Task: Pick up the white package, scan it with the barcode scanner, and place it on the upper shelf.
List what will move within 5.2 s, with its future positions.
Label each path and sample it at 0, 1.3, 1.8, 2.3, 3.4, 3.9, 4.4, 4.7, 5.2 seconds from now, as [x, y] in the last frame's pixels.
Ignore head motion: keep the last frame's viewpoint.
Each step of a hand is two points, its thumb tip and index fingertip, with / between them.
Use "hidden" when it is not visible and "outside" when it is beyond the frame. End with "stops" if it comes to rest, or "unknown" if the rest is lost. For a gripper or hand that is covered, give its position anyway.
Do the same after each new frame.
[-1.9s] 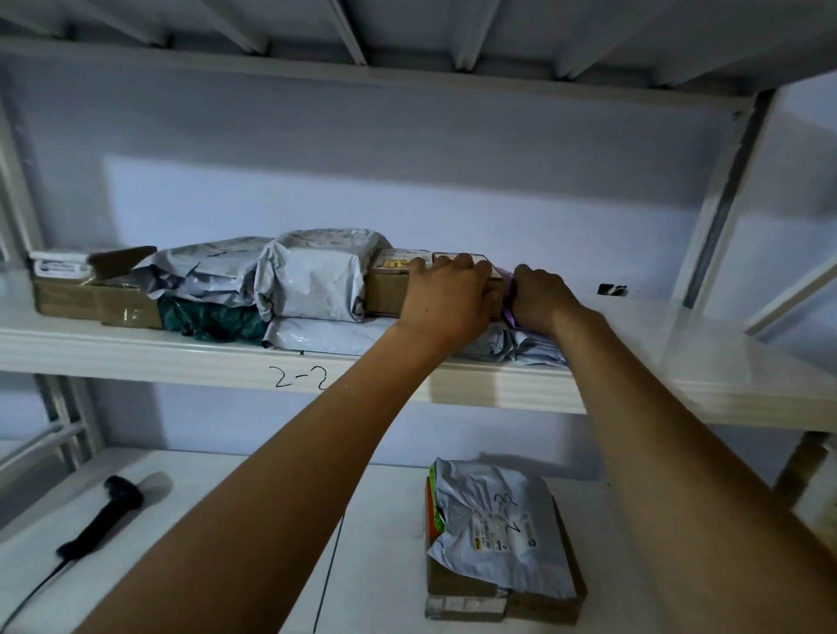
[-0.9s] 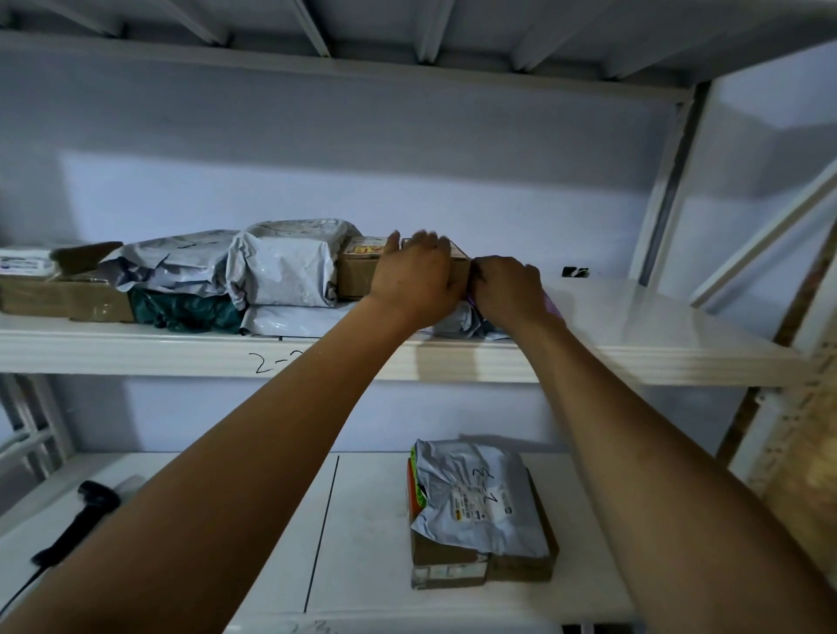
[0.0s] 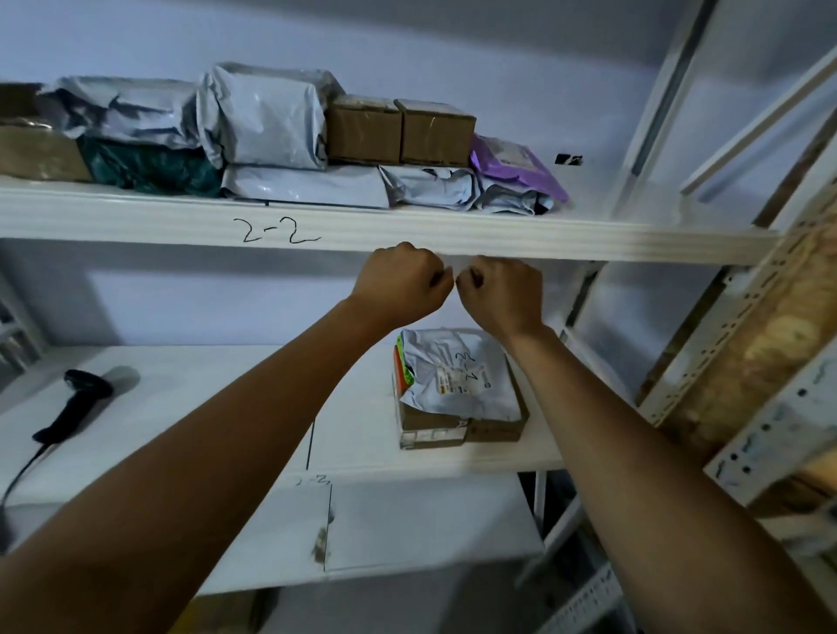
white plastic mailer marked 2-3: [456, 374] [457, 375] [458, 377] [462, 375] [474, 336] [387, 312] [203, 350] [156, 361] [146, 371]
left hand: [445, 266]/[417, 290] [431, 379]/[407, 371] [436, 392]/[417, 386] [440, 391]/[425, 373] [440, 327]/[435, 337] [386, 344]/[394, 354] [187, 397]/[176, 406] [127, 398]/[130, 404] [77, 391]/[86, 398]
right hand: [474, 273]/[486, 291] [493, 376]/[506, 374] [490, 395]/[503, 400] [512, 387]/[509, 391] [510, 365]/[501, 361] [393, 370]/[385, 358] [238, 392]/[236, 384] [182, 406]/[182, 399] [157, 405]/[161, 403]

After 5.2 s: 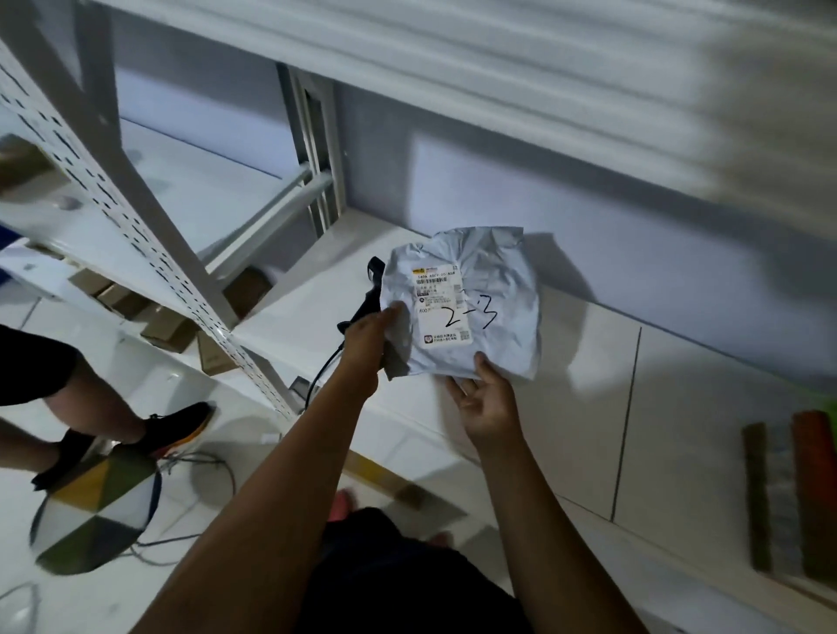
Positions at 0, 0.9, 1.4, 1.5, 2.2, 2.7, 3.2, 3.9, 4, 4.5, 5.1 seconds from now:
white plastic mailer marked 2-3: [462, 305] [450, 329] [455, 330] [455, 329] [457, 330] [458, 328] [461, 329] [454, 330] [453, 329] [499, 309] [559, 298]
black barcode scanner: [368, 295] [370, 297] [389, 278] [391, 286] [403, 302] [404, 303] [403, 302] [363, 293] [372, 298] [383, 285] [368, 306]
left hand: [402, 314]/[404, 321] [382, 308]/[363, 308] [399, 285]/[393, 288] [401, 290]/[400, 295] [421, 281]/[415, 304] [422, 283]/[414, 302] [421, 281]/[413, 304] [367, 310]/[361, 305] [376, 314]/[364, 307] [393, 282]/[385, 262] [507, 315]/[515, 291]
right hand: [469, 358]/[466, 348] [457, 363]/[464, 361] [456, 360]/[463, 364] [456, 360]/[464, 364] [456, 360]/[463, 361] [455, 362]/[461, 362] [451, 365]/[460, 366] [453, 362]/[468, 366] [454, 362]/[469, 366] [486, 347]/[504, 348] [592, 362]/[598, 350]

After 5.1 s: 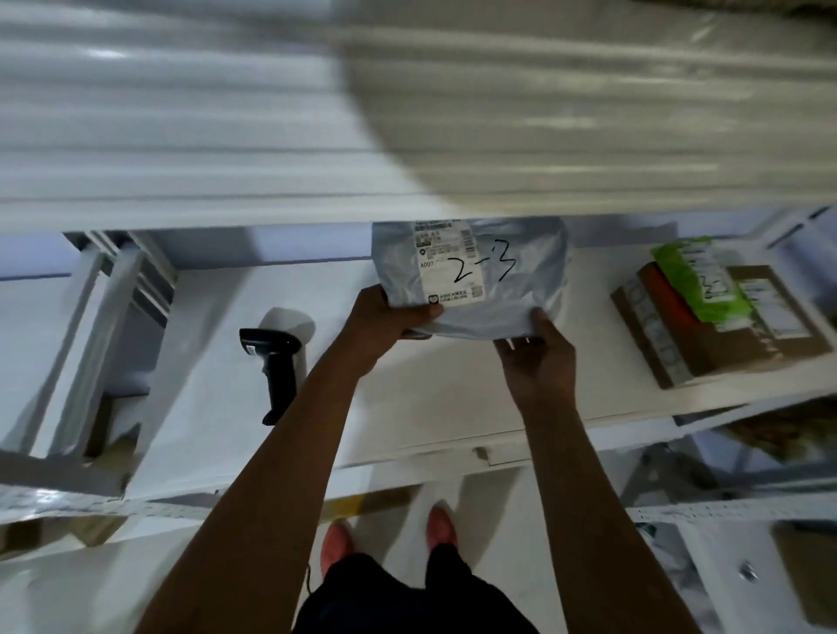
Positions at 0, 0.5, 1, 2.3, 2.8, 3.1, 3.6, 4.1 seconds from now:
white plastic mailer marked 2-3: [471, 276] [632, 295] [757, 361] outside outside outside outside hidden
left hand: [439, 315]/[431, 289] [620, 354]/[603, 325] [786, 345]/[772, 353] outside outside outside unknown
right hand: [524, 318]/[518, 302] [734, 352]/[726, 315] outside outside outside outside outside unknown

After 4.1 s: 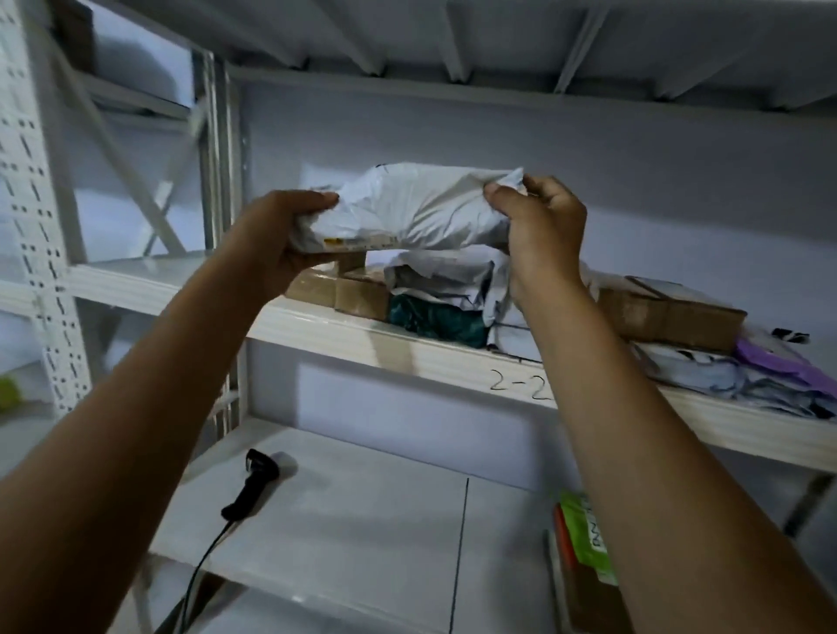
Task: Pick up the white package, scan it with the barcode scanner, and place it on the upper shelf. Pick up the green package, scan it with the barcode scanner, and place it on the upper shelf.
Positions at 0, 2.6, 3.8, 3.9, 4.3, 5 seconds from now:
white plastic mailer marked 2-3: [408, 209] [382, 261] [367, 245] [367, 245] [367, 245] hidden
left hand: [333, 208]/[343, 205] [367, 237]/[367, 251] [468, 192]/[442, 200] [506, 203]/[477, 210] [700, 299]/[662, 309] [650, 540]/[640, 543]
right hand: [481, 190]/[492, 192] [350, 247]/[360, 273] [477, 220]/[475, 237] [516, 233]/[510, 250] [717, 343]/[713, 372] [714, 567]/[717, 589]

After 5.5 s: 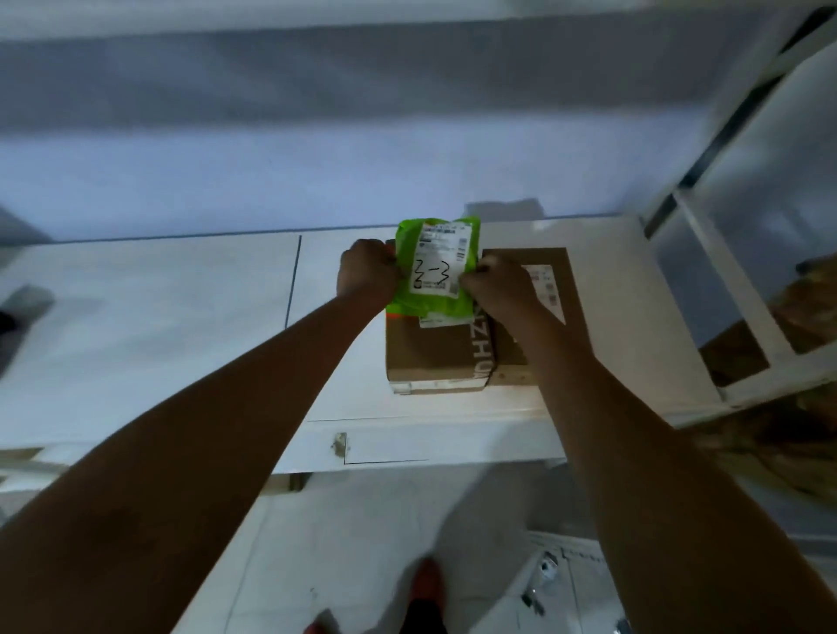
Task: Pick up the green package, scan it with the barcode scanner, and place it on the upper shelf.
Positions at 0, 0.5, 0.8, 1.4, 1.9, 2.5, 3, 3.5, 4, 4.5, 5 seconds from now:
black barcode scanner: [5, 324] [5, 324] [5, 324] [5, 324] outside [24, 335] outside outside outside outside outside
bright green package: [434, 267] [378, 216] [179, 251] [30, 360] [98, 365] [108, 365] [111, 363] [100, 369] stops
left hand: [389, 266]/[391, 271] [313, 252]/[317, 240] [112, 292]/[95, 273] outside outside outside outside outside outside outside outside
right hand: [461, 281]/[461, 286] [391, 207]/[400, 214] [171, 265]/[169, 247] outside/[1, 367] [54, 379]/[68, 371] [78, 377]/[77, 367] [76, 382]/[83, 371] [64, 397]/[58, 383] stops

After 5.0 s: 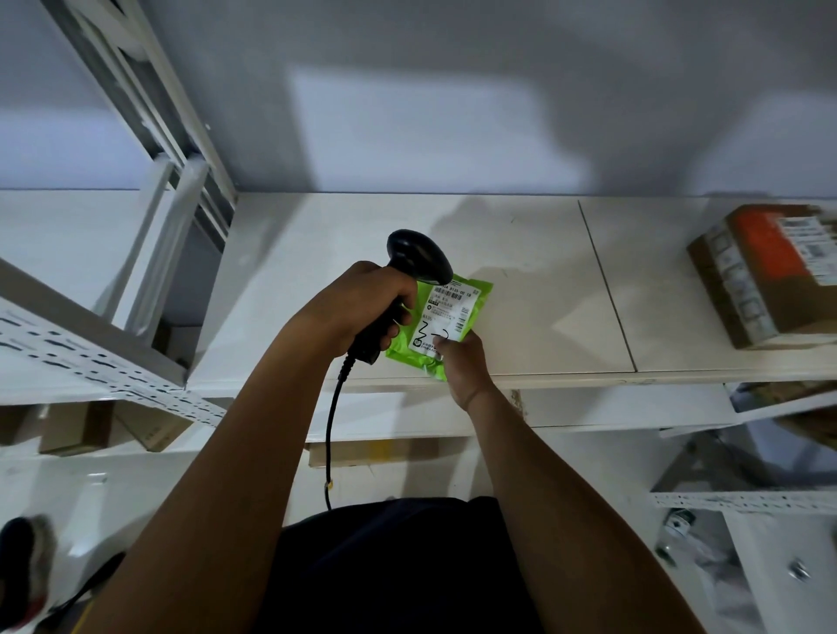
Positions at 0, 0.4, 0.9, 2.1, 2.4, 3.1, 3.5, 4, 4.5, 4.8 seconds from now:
black barcode scanner: [398, 289] [400, 288] [399, 286] [353, 306] [353, 306] [353, 306] [353, 306] hidden hidden hidden
bright green package: [441, 323] [441, 322] [440, 323] [570, 286] [735, 289] outside outside hidden hidden outside
left hand: [410, 304]/[410, 308] [410, 304]/[410, 305] [409, 300]/[408, 304] [534, 269]/[507, 272] [695, 292]/[661, 297] outside outside unknown
right hand: [435, 342]/[432, 328] [435, 343]/[433, 331] [436, 342]/[433, 329] [554, 320]/[558, 291] [702, 326]/[725, 288] outside outside unknown

